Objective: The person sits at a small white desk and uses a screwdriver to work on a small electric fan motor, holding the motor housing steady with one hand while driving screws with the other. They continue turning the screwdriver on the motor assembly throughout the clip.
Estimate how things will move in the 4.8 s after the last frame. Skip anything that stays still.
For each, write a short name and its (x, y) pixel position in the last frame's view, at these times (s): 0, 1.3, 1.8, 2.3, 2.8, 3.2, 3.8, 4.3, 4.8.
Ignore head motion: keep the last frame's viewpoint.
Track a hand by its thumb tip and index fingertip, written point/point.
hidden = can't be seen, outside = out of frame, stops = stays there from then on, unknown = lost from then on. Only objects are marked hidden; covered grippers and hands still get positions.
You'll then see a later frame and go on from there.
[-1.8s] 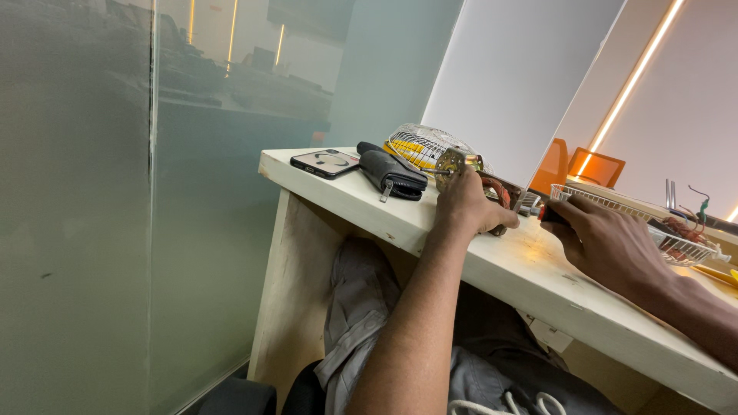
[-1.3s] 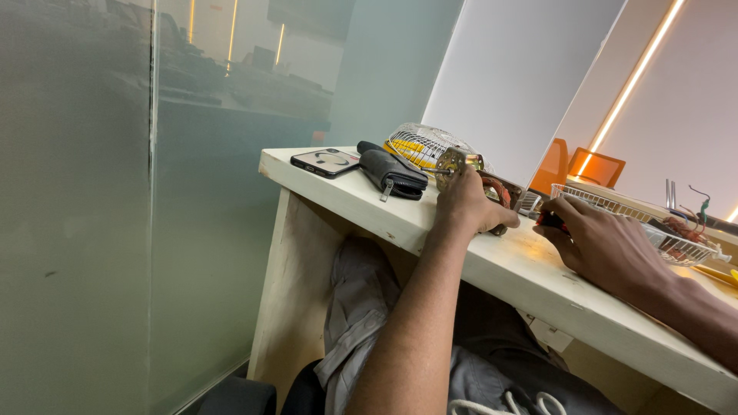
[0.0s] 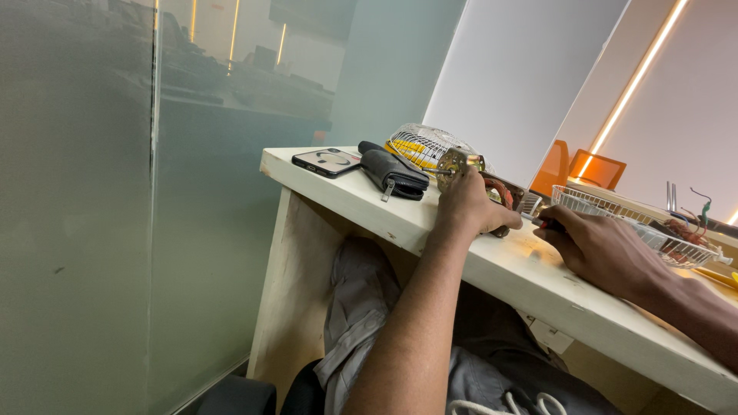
left hand: (518, 226)/(474, 177) (518, 228)/(474, 178) (516, 223)/(460, 164) (522, 224)/(459, 164) (522, 226)/(458, 163) (520, 226)/(457, 161) (518, 226)/(459, 164) stops
right hand: (541, 235)/(540, 213) (545, 234)/(554, 212) (587, 227)/(581, 206) (597, 206)/(575, 214) (599, 201)/(577, 215) (592, 204)/(581, 218) (588, 205)/(582, 216) (599, 207)/(583, 224) (597, 200)/(579, 216)

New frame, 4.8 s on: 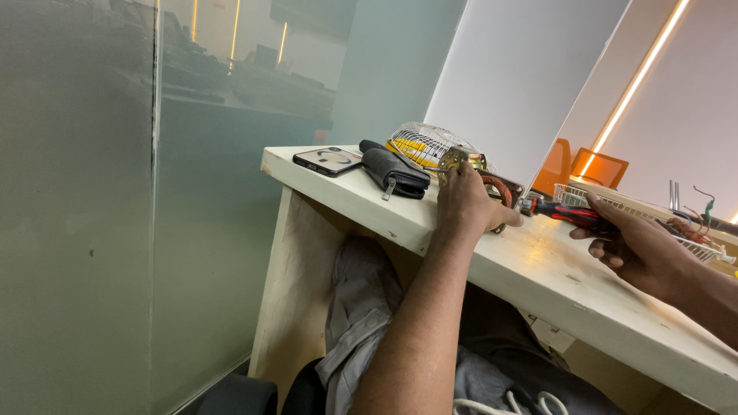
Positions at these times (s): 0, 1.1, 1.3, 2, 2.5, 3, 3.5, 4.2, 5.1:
right hand: (599, 198)/(581, 215) (605, 203)/(587, 214) (596, 208)/(583, 212) (599, 203)/(577, 217) (597, 208)/(583, 223) (594, 204)/(578, 220) (593, 215)/(588, 226) (593, 209)/(580, 219) (597, 225)/(589, 215)

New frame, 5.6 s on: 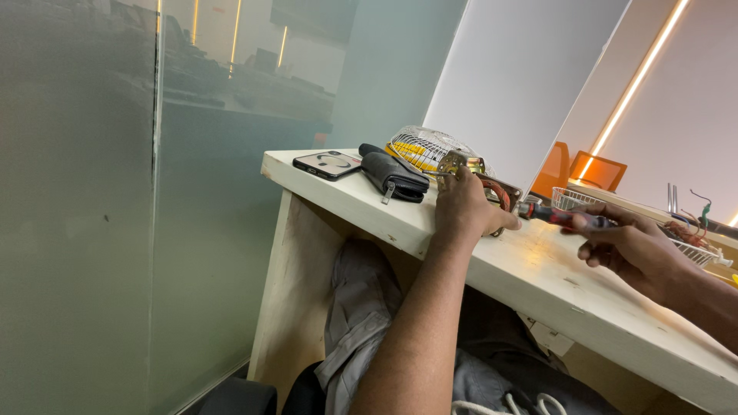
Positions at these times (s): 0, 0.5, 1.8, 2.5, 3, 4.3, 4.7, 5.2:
right hand: (586, 222)/(579, 220) (588, 207)/(578, 219) (598, 223)/(588, 216) (592, 216)/(584, 226) (591, 226)/(577, 223) (586, 211)/(571, 224) (583, 209)/(571, 221) (597, 208)/(581, 223)

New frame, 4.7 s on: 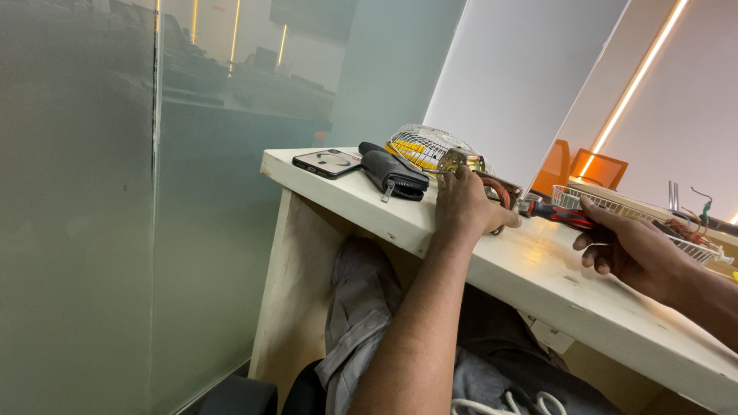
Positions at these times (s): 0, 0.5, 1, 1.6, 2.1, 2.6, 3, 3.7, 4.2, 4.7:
right hand: (584, 207)/(571, 219) (598, 205)/(581, 221) (582, 212)/(571, 216) (587, 212)/(578, 217) (591, 217)/(581, 216) (597, 223)/(587, 221) (596, 208)/(586, 223) (588, 218)/(577, 220) (592, 203)/(574, 216) (590, 203)/(573, 217)

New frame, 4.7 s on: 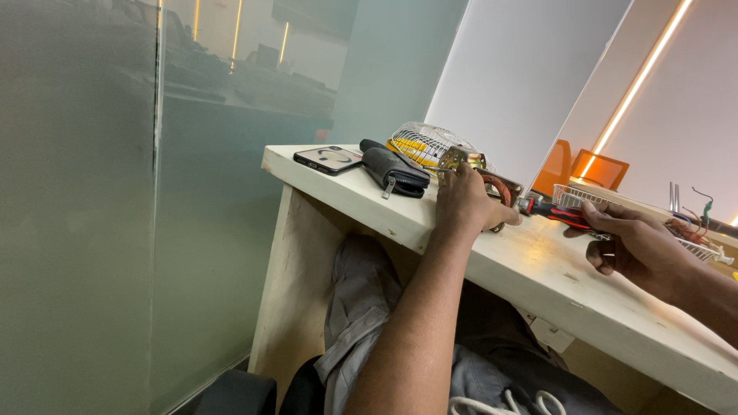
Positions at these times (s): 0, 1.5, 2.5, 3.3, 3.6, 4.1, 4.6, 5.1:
right hand: (591, 202)/(573, 216) (598, 206)/(591, 231) (597, 205)/(586, 223) (598, 225)/(583, 218) (602, 212)/(596, 230) (585, 215)/(575, 219) (595, 222)/(581, 221) (587, 218)/(577, 214)

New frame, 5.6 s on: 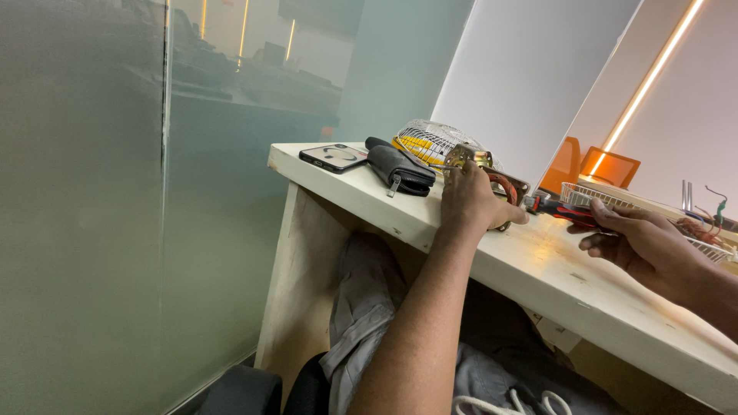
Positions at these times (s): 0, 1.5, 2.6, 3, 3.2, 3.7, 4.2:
right hand: (602, 200)/(581, 220) (603, 204)/(588, 222) (598, 206)/(579, 218) (599, 200)/(592, 225) (604, 203)/(598, 230) (599, 212)/(588, 216) (594, 210)/(583, 220)

